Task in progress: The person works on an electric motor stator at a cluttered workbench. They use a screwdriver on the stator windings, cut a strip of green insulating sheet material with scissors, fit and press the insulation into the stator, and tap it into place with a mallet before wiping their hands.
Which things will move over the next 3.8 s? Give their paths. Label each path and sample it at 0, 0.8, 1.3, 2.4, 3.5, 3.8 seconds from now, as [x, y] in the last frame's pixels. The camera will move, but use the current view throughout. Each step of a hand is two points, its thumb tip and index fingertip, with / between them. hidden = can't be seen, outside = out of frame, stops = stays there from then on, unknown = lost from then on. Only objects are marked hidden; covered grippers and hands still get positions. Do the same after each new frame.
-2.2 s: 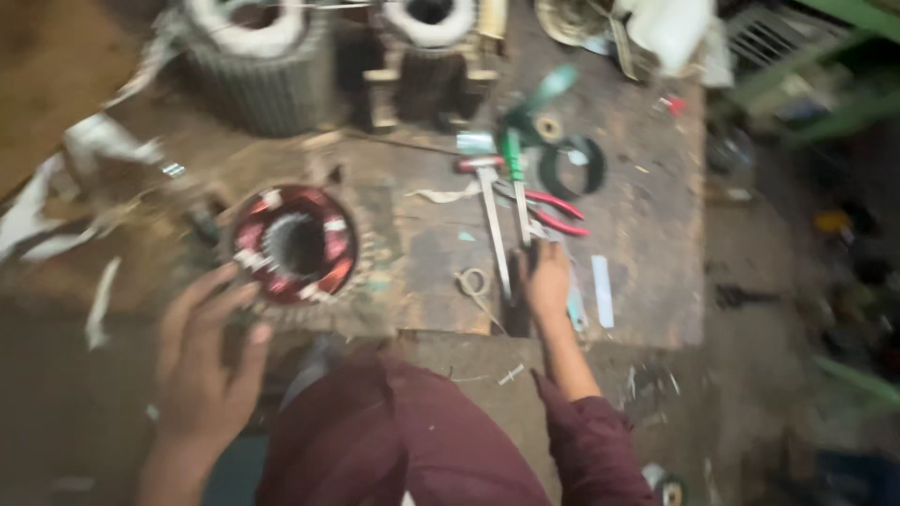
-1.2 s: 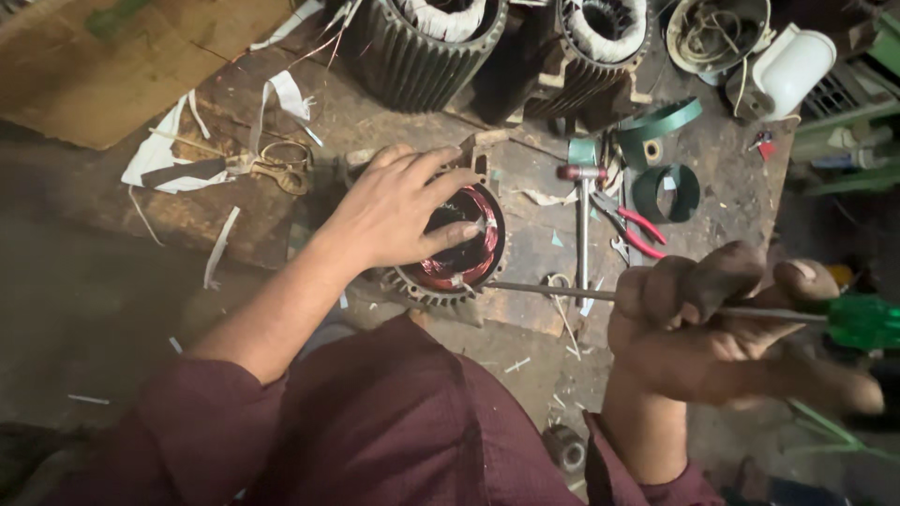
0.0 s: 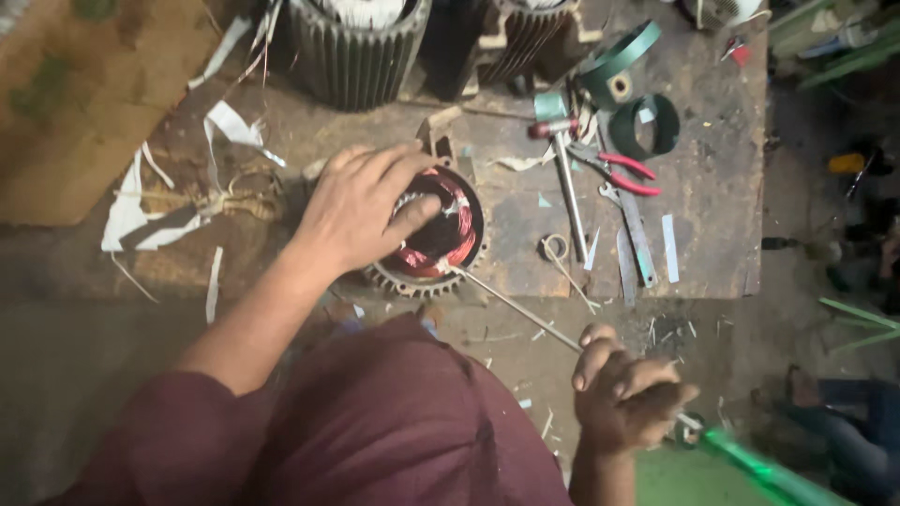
green-handled screwdriver: [640, 387] [611, 206] [702, 315] [610, 93] [496, 274] [552, 86]
left hand: [442, 211]/[433, 158] [442, 275]/[448, 183] [445, 273]/[447, 182] [443, 274]/[466, 201] [441, 166]/[434, 134] [435, 205]/[441, 169]
right hand: [723, 387]/[632, 385] [545, 186]/[514, 200] [798, 302]/[709, 299] [596, 35]/[543, 91] [467, 235]/[446, 264] [560, 64]/[503, 150]

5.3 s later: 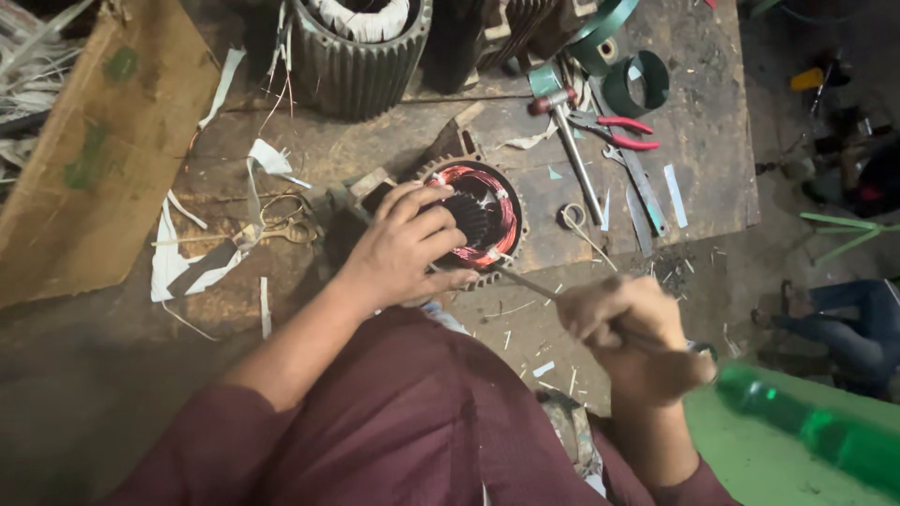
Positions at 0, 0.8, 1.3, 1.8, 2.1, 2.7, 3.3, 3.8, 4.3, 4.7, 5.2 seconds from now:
green-handled screwdriver: [661, 351] [665, 393] [670, 363] [628, 280] [599, 220] [750, 166] [643, 59] outside [614, 68] outside [569, 24]
motor stator with bare copper windings: [461, 214] [461, 220] [461, 219] [463, 217] [462, 216] [462, 218] [467, 217] [477, 215] stops
left hand: [472, 278]/[459, 237] [436, 256]/[454, 241] [457, 292]/[459, 238] [469, 298]/[462, 237] [476, 279]/[459, 242] [485, 271]/[461, 244] [461, 210]/[422, 188] [468, 210]/[433, 192] [471, 209]/[439, 195] [470, 210]/[439, 183] [481, 215]/[428, 200]
right hand: [702, 393]/[585, 351] [743, 366]/[643, 372] [727, 350]/[628, 363] [613, 220]/[549, 251] [543, 186]/[510, 239] [764, 132]/[634, 181] outside/[599, 82] outside outside/[572, 83] outside outside/[546, 41]

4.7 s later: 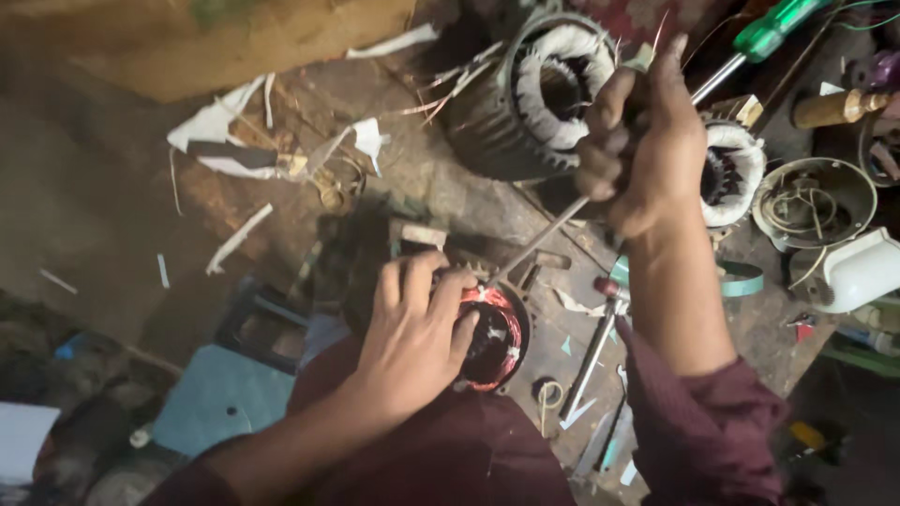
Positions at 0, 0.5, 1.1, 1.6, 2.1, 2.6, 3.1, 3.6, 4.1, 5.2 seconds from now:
green-handled screwdriver: [654, 134] [692, 277] [666, 323] [561, 80] [642, 334] [709, 240] [642, 369] [669, 367] [620, 423] [655, 445]
motor stator with bare copper windings: [475, 332] [479, 328] [481, 329] [481, 328] [481, 326] [482, 330] [478, 327] [476, 327] [470, 328] [458, 316]
left hand: [471, 318]/[469, 275] [474, 332]/[447, 279] [477, 343]/[452, 280] [477, 341]/[443, 280] [482, 343]/[447, 285] [477, 344]/[455, 285] [471, 340]/[457, 290] [455, 328]/[448, 291] [444, 322]/[462, 273] [435, 304]/[449, 257]
right hand: [708, 57]/[635, 141] [795, 231]/[657, 270] [764, 332]/[642, 327] outside/[545, 73] [738, 366]/[628, 368] [780, 254]/[668, 290] [767, 363]/[666, 374] [769, 363]/[659, 388] [759, 441]/[643, 426] [685, 403]/[625, 370]

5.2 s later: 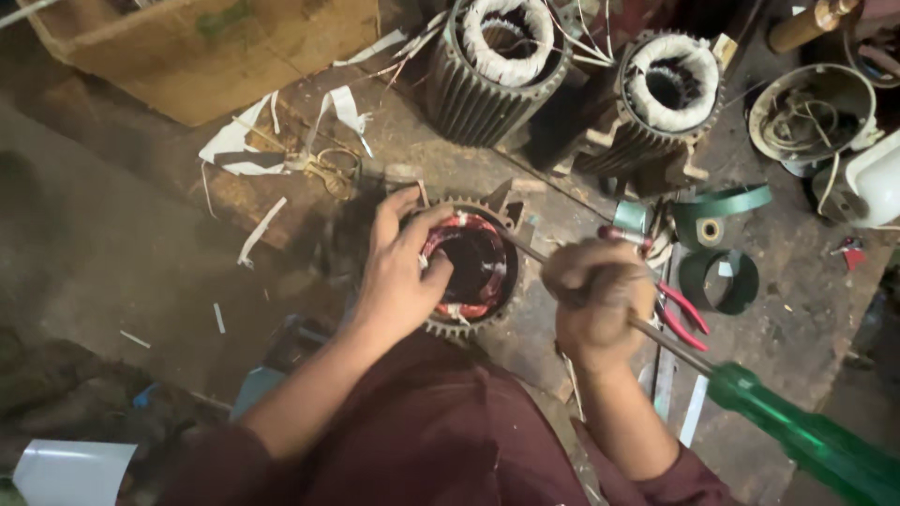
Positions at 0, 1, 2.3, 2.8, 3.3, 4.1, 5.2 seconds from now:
green-handled screwdriver: [668, 344] [552, 247] [559, 233] stops
curled green insulation sheet: [719, 280] [719, 280] [719, 280] [711, 276] [541, 316] [612, 301] [530, 213]
left hand: [440, 261]/[443, 212] [421, 242]/[413, 228] [418, 285]/[420, 267] [353, 301]/[355, 286] [509, 431]/[549, 393] [397, 355]/[415, 334] [427, 329]/[445, 314]
right hand: [671, 275]/[619, 271] [560, 273]/[557, 266] [513, 292]/[511, 275] [691, 286]/[717, 276] [608, 408]/[589, 381] [596, 338]/[580, 321] [551, 328]/[524, 299]

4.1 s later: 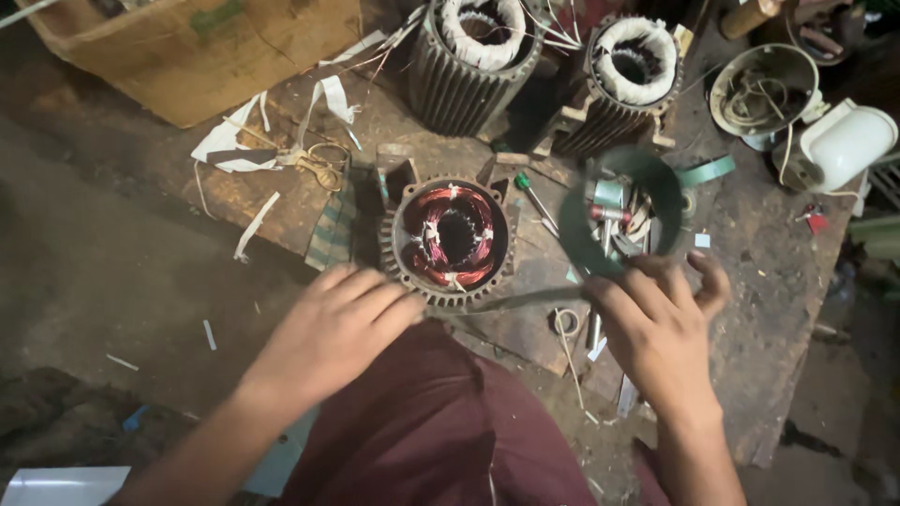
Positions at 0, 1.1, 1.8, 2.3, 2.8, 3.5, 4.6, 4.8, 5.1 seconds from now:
curled green insulation sheet: [598, 253] [515, 182] [536, 211] [508, 208] [628, 287] [683, 334] [438, 316] [321, 321] [136, 251]
left hand: [401, 325]/[416, 303] [427, 302]/[443, 286] [423, 304]/[442, 285] [416, 292]/[428, 275] [550, 338]/[594, 327] [575, 346]/[566, 324] [390, 346]/[390, 289] [324, 323]/[309, 286] [124, 273]/[154, 259]
right hand: [586, 300]/[570, 284] [543, 296]/[516, 270] [552, 278]/[561, 280] [554, 279]/[552, 290] [603, 345]/[604, 323] [661, 336]/[643, 318] [462, 293]/[453, 321] [360, 295]/[363, 291] [340, 210]/[340, 166]

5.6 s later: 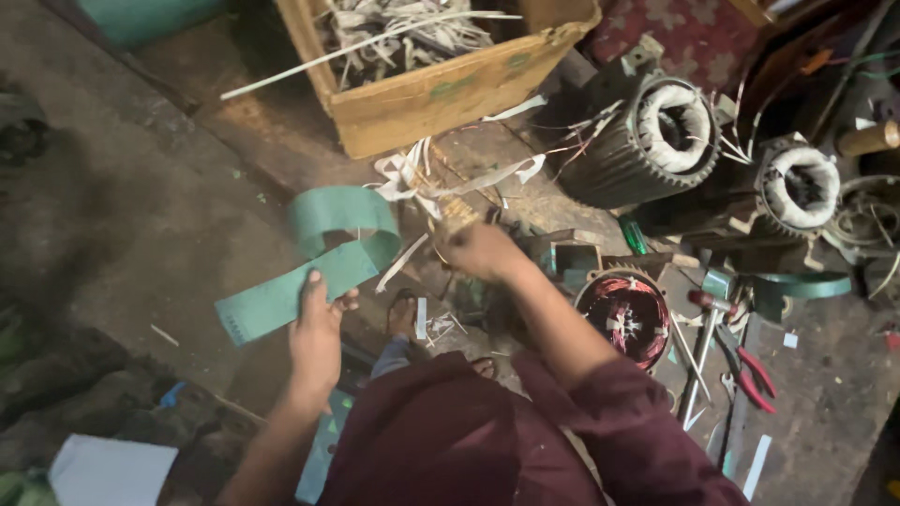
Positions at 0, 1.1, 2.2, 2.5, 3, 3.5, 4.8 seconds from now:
curled green insulation sheet: [330, 260] [857, 423] [889, 498] stops
short green insulation strip: hidden hidden [673, 388] [714, 435] [716, 455] [713, 452] [704, 449]
large brass-handled scissors: [447, 208] [777, 477] [749, 454] outside outside [783, 505] outside
left hand: [316, 273]/[336, 265] [773, 357]/[761, 367] [696, 355]/[697, 355] [745, 434]/[734, 423] [757, 455]/[740, 433] [756, 437]/[731, 425] [745, 451]/[749, 408]
right hand: [448, 261]/[451, 265] [706, 458]/[655, 451] [649, 451]/[647, 445] outside/[671, 499] outside outside/[671, 481] [693, 480]/[688, 479]

